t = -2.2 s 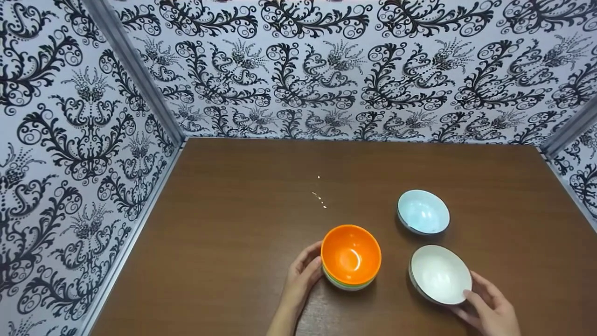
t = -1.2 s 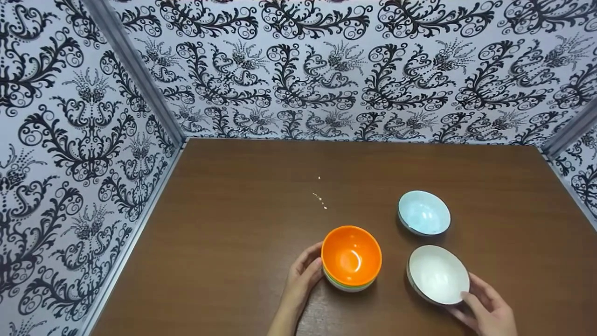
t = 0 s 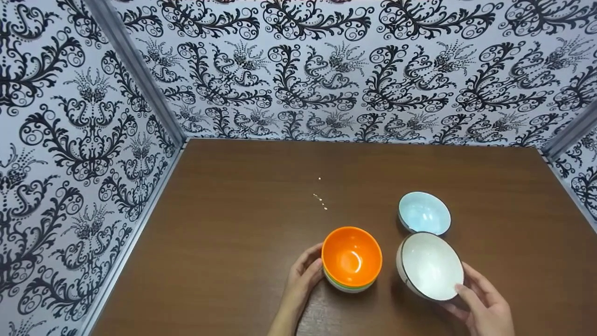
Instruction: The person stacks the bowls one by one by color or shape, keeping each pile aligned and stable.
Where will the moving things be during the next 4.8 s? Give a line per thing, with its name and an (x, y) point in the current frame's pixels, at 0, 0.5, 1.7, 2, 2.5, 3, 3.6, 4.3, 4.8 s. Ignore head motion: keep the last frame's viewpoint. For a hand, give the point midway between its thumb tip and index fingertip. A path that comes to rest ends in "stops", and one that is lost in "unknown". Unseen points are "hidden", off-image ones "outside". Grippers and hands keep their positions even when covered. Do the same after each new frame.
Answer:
white bowl with brown rim: (431, 267) (417, 262) (369, 250) (362, 253) (356, 254) stops
right hand: (459, 277) (445, 270) (395, 247) (389, 247) (384, 247) stops

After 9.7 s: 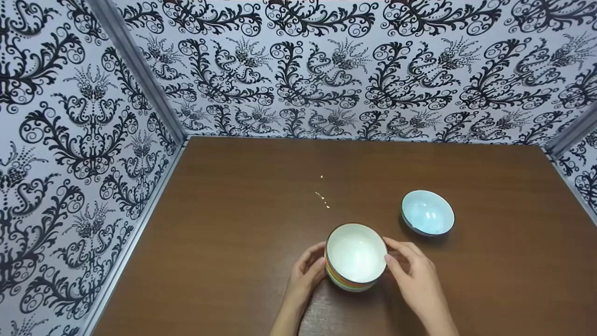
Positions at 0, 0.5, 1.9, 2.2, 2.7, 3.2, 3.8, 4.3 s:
right hand: (386, 250) (392, 249) (417, 255) (417, 255) (417, 257) (418, 258) (422, 259) (431, 255)

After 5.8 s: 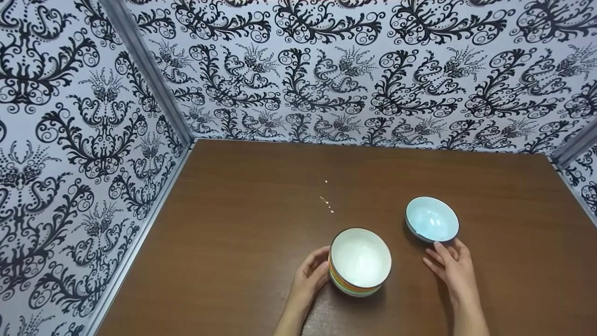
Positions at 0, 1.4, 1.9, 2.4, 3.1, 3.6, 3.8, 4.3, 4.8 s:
light blue bowl: (432, 219) (432, 220) (432, 220) (431, 221) (429, 225) (428, 228) (429, 232) (430, 240) (431, 242)
right hand: (448, 242) (447, 237) (448, 236) (447, 237) (445, 241) (446, 245) (447, 248) (448, 257) (447, 259)

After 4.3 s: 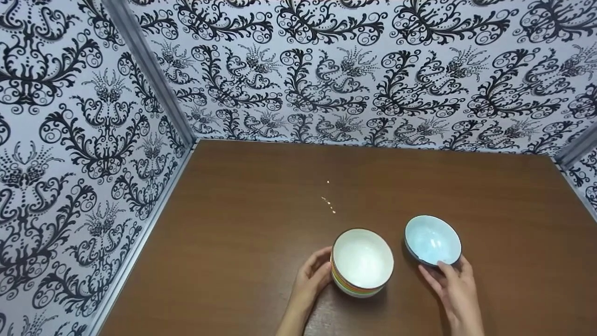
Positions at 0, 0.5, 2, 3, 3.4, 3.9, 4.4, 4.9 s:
light blue bowl: (433, 241) (434, 243) (432, 234) (410, 240) (394, 243) (375, 251) (368, 255) (365, 256)
right hand: (451, 258) (450, 260) (451, 251) (435, 251) (420, 251) (403, 246) (394, 244) (391, 241)

